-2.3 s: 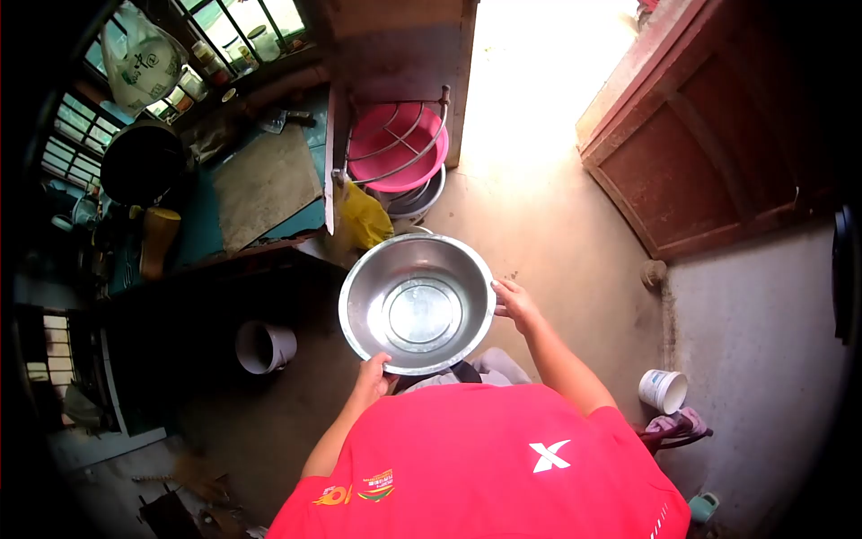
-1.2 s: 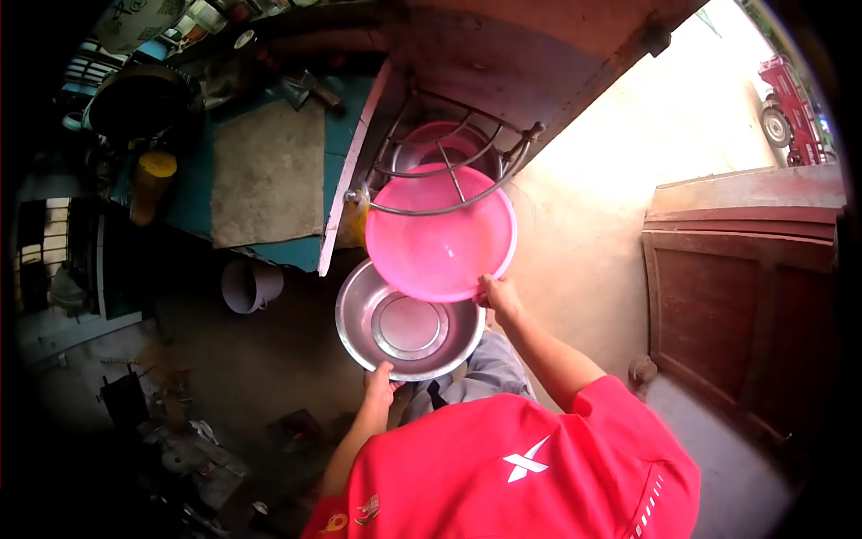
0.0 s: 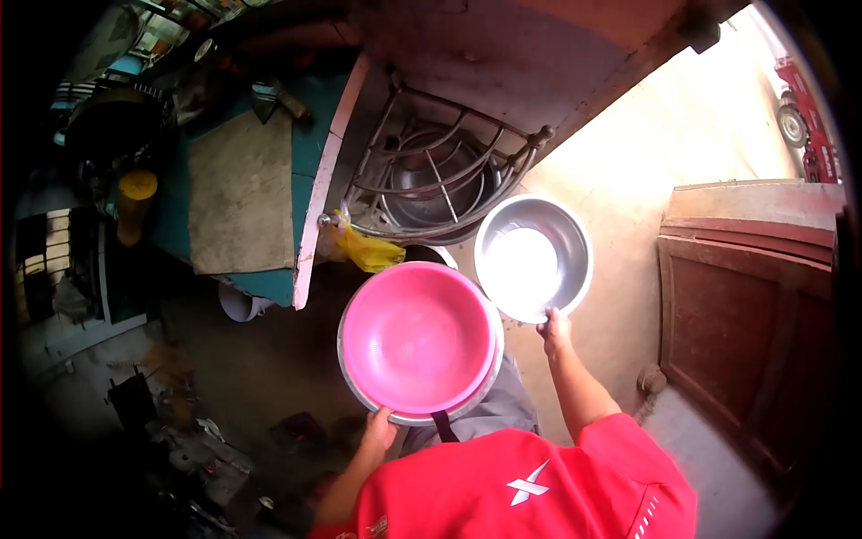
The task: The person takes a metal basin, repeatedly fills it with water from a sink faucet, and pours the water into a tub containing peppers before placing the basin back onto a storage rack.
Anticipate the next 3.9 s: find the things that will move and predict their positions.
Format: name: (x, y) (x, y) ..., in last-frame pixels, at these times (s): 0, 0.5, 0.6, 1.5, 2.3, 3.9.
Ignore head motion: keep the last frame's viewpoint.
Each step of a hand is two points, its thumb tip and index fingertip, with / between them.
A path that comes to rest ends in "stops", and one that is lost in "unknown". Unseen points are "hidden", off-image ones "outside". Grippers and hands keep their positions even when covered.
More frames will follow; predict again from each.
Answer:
large steel basin: (420, 346) (461, 213) (451, 198) (426, 217) hidden hidden
pink plastic basin: (418, 337) (457, 202) (447, 188) (435, 186) (435, 186) hidden
smaller steel basin: (533, 259) (593, 345) (585, 338) (437, 394) outside outside
left hand: (390, 403)/(393, 396) (436, 274)/(437, 270) (434, 257)/(434, 252) (388, 358)/(399, 346) outside outside
right hand: (549, 308)/(547, 313) (581, 389)/(579, 391) (576, 385)/(575, 388) (522, 369)/(520, 374) (305, 477)/(311, 470) (248, 471)/(248, 471)

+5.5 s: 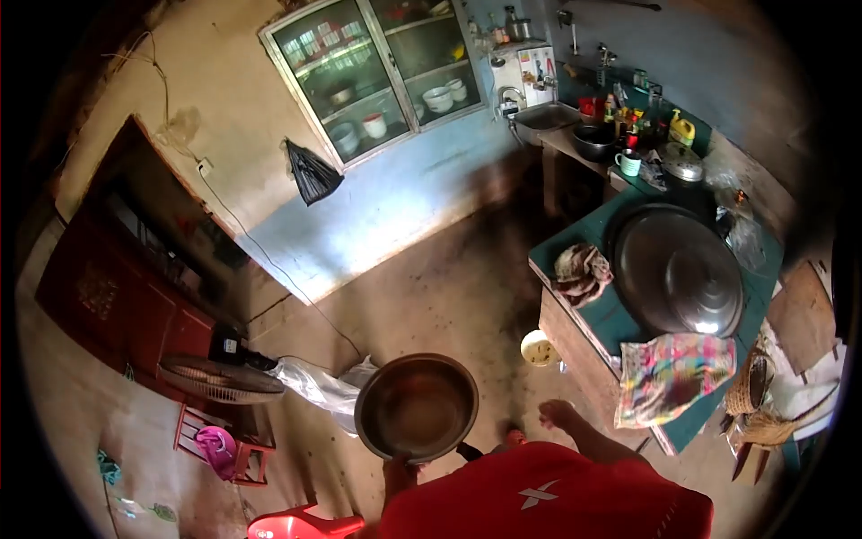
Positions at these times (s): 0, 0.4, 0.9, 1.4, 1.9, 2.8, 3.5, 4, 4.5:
smaller steel basin: (416, 407) (413, 307) (442, 211) (504, 160) (532, 116) (553, 128) hidden hidden hidden
left hand: (407, 454)/(413, 449) (396, 349)/(393, 342) (413, 214)/(416, 217) (418, 241)/(411, 247) (435, 197)/(432, 202) (476, 187)/(472, 195) (504, 250)/(506, 255) (480, 275)/(486, 276) (505, 318)/(511, 317)
right hand: (536, 418)/(537, 419) (461, 302)/(457, 312) (473, 235)/(469, 242) (517, 174)/(516, 178) (538, 125)/(537, 130) (554, 143)/(554, 143) (467, 166)/(468, 169) (425, 221)/(425, 224) (374, 294)/(374, 299)

